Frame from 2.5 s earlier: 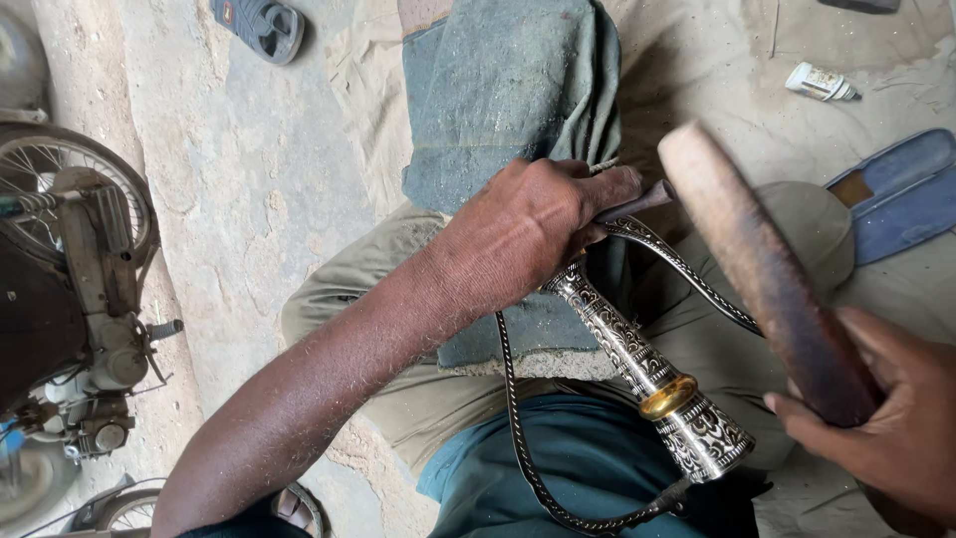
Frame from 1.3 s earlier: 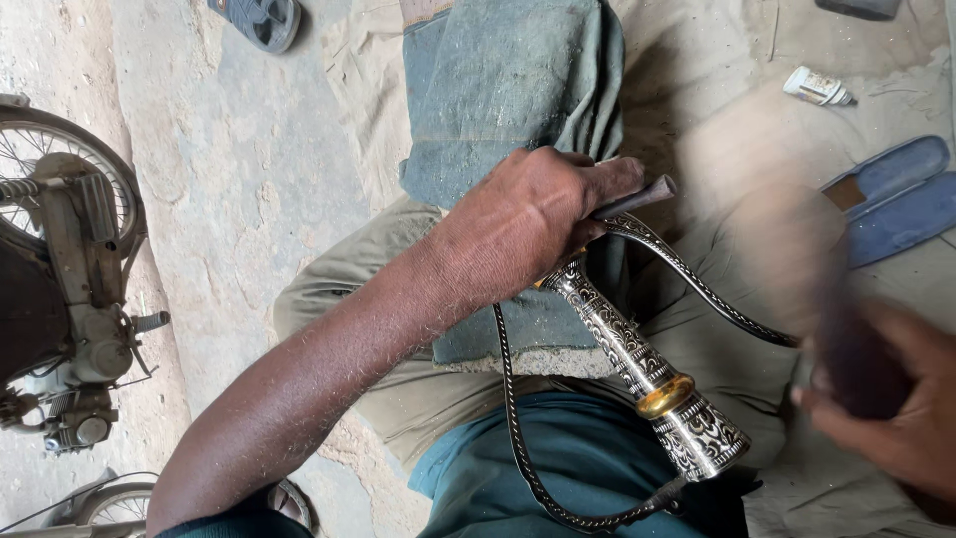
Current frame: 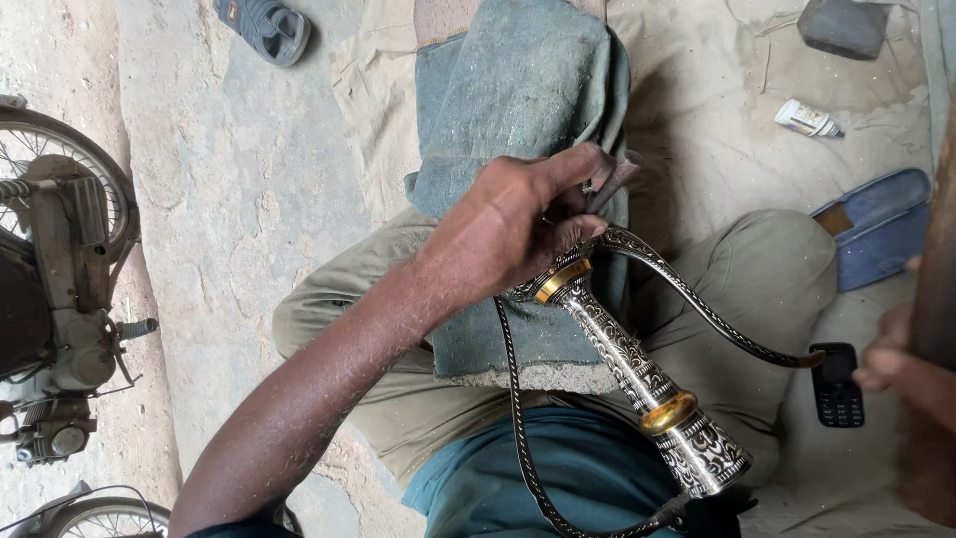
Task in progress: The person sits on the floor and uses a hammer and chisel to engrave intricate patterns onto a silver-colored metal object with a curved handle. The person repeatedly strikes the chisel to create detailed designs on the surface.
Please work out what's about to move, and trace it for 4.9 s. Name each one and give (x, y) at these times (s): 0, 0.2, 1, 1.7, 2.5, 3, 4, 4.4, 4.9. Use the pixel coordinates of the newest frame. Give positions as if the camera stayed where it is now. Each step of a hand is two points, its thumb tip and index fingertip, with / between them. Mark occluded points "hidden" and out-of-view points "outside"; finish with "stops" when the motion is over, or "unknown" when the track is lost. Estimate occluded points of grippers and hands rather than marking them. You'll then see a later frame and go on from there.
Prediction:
wooden mallet stick: (938, 314) (903, 363) (791, 198) (918, 272) (792, 265) (913, 306) (844, 258) (839, 244) (802, 266)
small metal chisel: (609, 185) (612, 182) (630, 189) (631, 194) (624, 200) (622, 209) (624, 213) (622, 210) (625, 204)
left hand: (603, 231)/(614, 174) (606, 225)/(623, 166) (606, 227)/(632, 163) (605, 230)/(630, 161) (619, 224)/(645, 157) (602, 239)/(628, 177) (609, 241)/(645, 178) stops
right hand: (837, 341)/(857, 340) (812, 352)/(824, 372) (800, 337)/(826, 292) (831, 340)/(863, 305) (824, 374)/(851, 361) (803, 374)/(841, 375) (797, 363)/(819, 321) (800, 365)/(829, 337) (821, 367)/(836, 314)

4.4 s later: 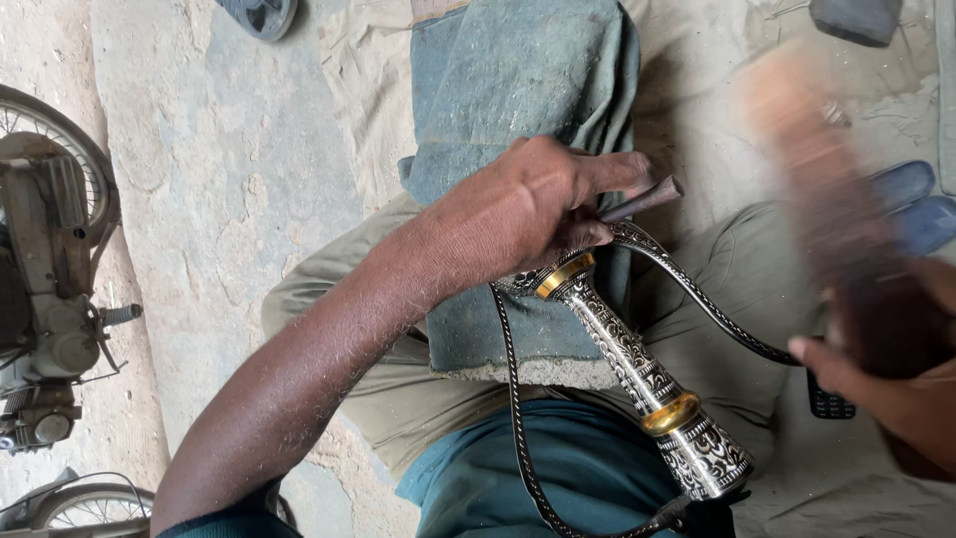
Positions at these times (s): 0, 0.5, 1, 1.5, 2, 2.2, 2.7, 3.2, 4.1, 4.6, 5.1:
wooden mallet stick: (848, 239) (810, 262) (884, 249) (769, 285) (943, 345) (775, 324) (798, 316) (798, 320) (950, 398) (769, 292) (869, 403)
small metal chisel: (636, 205) (640, 199) (636, 203) (553, 245) (540, 303) (534, 297) (534, 290) (530, 293) (527, 300) (486, 293) (535, 309)
left hand: (614, 233)/(659, 168) (618, 230)/(659, 169) (614, 230)/(656, 162) (537, 285)/(547, 238) (520, 326)/(535, 287) (522, 330)/(540, 289) (519, 320)/(530, 281) (514, 309)/(533, 273) (510, 317)/(534, 282) (475, 321)/(497, 273) (502, 315)/(543, 289)
right hand: (804, 362)/(834, 334) (826, 365)/(843, 311) (818, 359)/(841, 342) (799, 365)/(815, 340) (833, 412)/(849, 413) (829, 420)/(839, 377) (847, 398)/(864, 365) (826, 393)/(836, 360) (874, 392)/(885, 412) (796, 382)/(817, 348) (766, 417)/(801, 419)

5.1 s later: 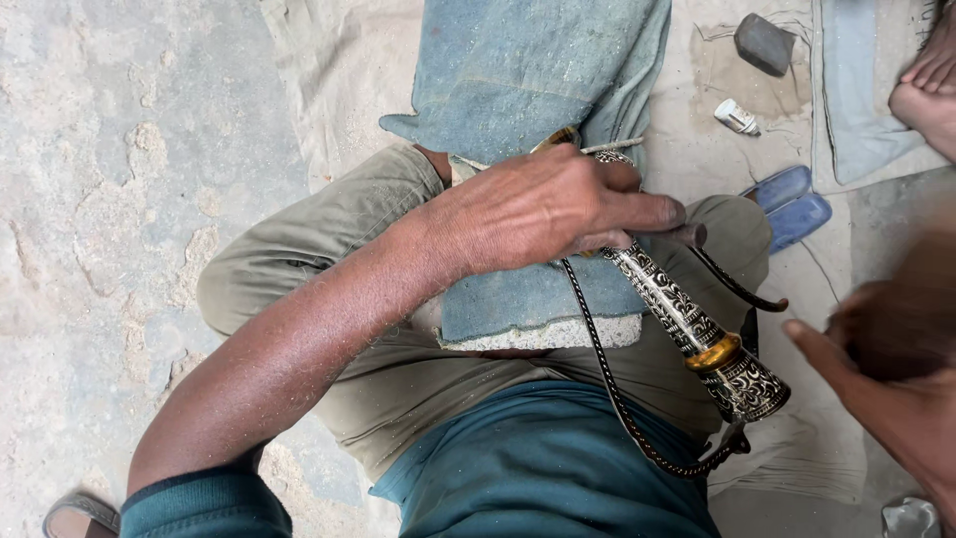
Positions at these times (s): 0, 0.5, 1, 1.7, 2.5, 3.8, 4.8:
wooden mallet stick: (911, 306) (875, 303) (805, 289) (893, 299) (791, 290) (816, 228) (845, 238)
small metal chisel: (665, 235) (664, 232) (661, 235) (660, 238) (657, 243) (717, 193) (718, 191)
left hand: (620, 245)/(676, 214) (625, 257)/(688, 210) (627, 252)/(690, 214) (625, 252)/(694, 219) (617, 254)/(677, 226) (704, 223)/(722, 175) (700, 223)/(729, 174)
right hand: (818, 334)/(850, 331) (806, 324)/(841, 324) (812, 339)/(837, 317) (820, 325)/(860, 326) (802, 351)/(835, 337) (883, 283)/(894, 241) (831, 281)/(844, 259)

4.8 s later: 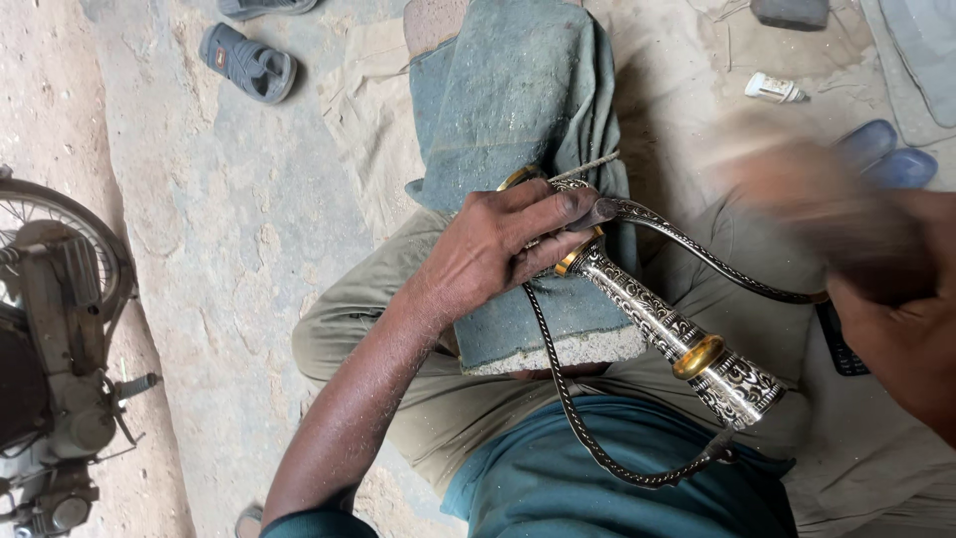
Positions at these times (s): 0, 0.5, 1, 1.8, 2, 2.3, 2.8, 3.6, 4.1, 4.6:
wooden mallet stick: (829, 217) (841, 212) (935, 264) (801, 263) (789, 291) (783, 271) (807, 263) (915, 346) (892, 329) (917, 362)
small metal chisel: (590, 215) (593, 219) (586, 220) (595, 241) (593, 261) (601, 248) (607, 243) (561, 241) (574, 267) (493, 233)
left hand: (583, 245)/(594, 199) (584, 247)/(597, 202) (584, 252)/(595, 209) (578, 271)/(598, 228) (570, 278)/(592, 245) (577, 270)/(611, 229) (584, 264)/(613, 224) (549, 272)/(569, 225) (549, 280)/(590, 250) (503, 263)/(503, 236)
right hand: (824, 266)/(834, 241) (846, 264)/(855, 222) (842, 273)/(846, 246) (792, 327)/(833, 305) (783, 342)/(810, 318) (783, 336)/(810, 324) (784, 341)/(809, 316) (827, 344)/(849, 353) (795, 321)/(812, 325) (854, 331)/(880, 323)

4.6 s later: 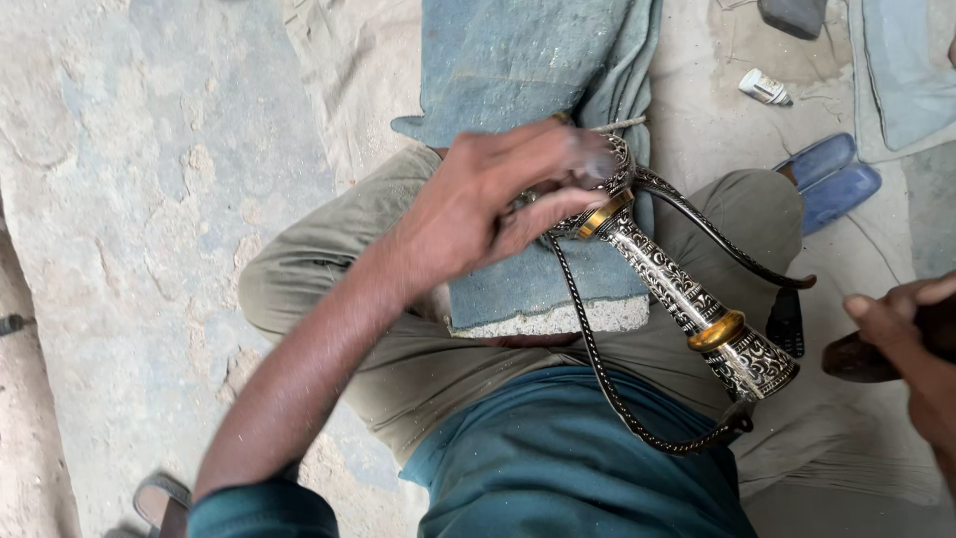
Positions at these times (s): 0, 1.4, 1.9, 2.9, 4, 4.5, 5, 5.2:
wooden mallet stick: (904, 347) (815, 213) (931, 247) (826, 165) (863, 137) (768, 66) (893, 217) (891, 182)
small metal chisel: (592, 169) (543, 222) (519, 112) (698, 116) (666, 81) (639, 74) (674, 95) (690, 114)
left hand: (600, 204)/(601, 174) (576, 230)/(560, 225) (555, 143)/(541, 130) (670, 152)/(705, 96) (653, 119)/(678, 58) (650, 112)/(651, 45) (665, 137)/(687, 69) (664, 147)/(702, 84)
right hand: (851, 316)/(874, 311) outside (848, 272)/(867, 284) (812, 230)/(824, 211) (812, 157)/(824, 157) (827, 106)/(835, 103) (841, 193)/(846, 187) (843, 205)/(861, 196)

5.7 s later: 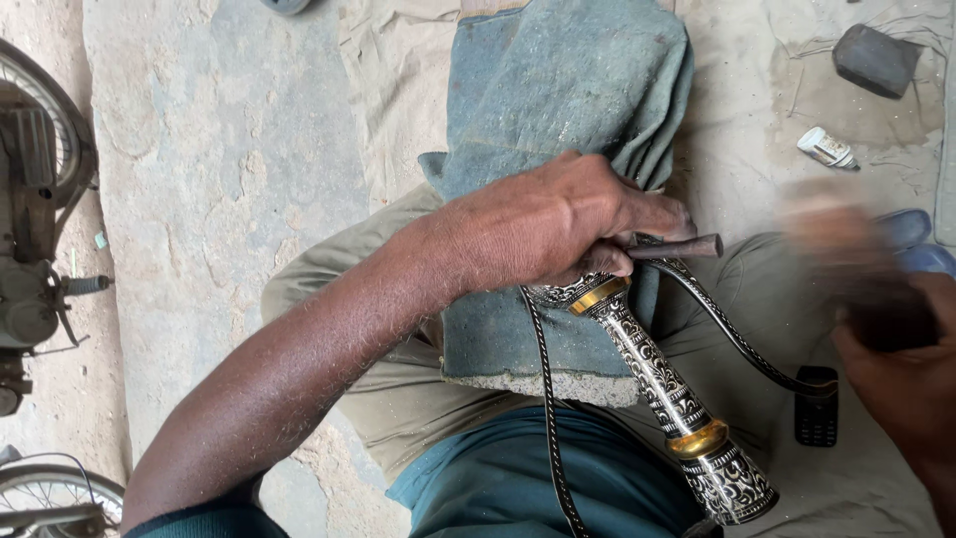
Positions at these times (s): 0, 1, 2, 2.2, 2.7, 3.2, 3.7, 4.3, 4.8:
wooden mallet stick: (859, 276) (943, 334) (792, 411) (942, 404) (915, 441) (906, 454) (894, 133) (814, 364) (758, 525)
small metal chisel: (669, 248) (661, 247) (536, 226) (636, 219) (675, 239) (640, 208) (563, 211) (461, 267) (529, 386)
left hand: (638, 278)/(697, 226) (625, 276)/(668, 228) (548, 281)/(548, 225) (616, 259)/(645, 201) (640, 269)/(682, 217) (637, 242)/(652, 198) (575, 265)/(561, 206) (487, 293)/(472, 271) (557, 400)/(560, 389)
right hand: (837, 310)/(869, 299) (872, 325)/(896, 311) (751, 434)/(759, 406) (842, 407)/(874, 396) (819, 403)/(852, 405) (824, 395)/(862, 393) (891, 276)/(939, 248) (886, 364)/(928, 321) (788, 432)/(796, 406)

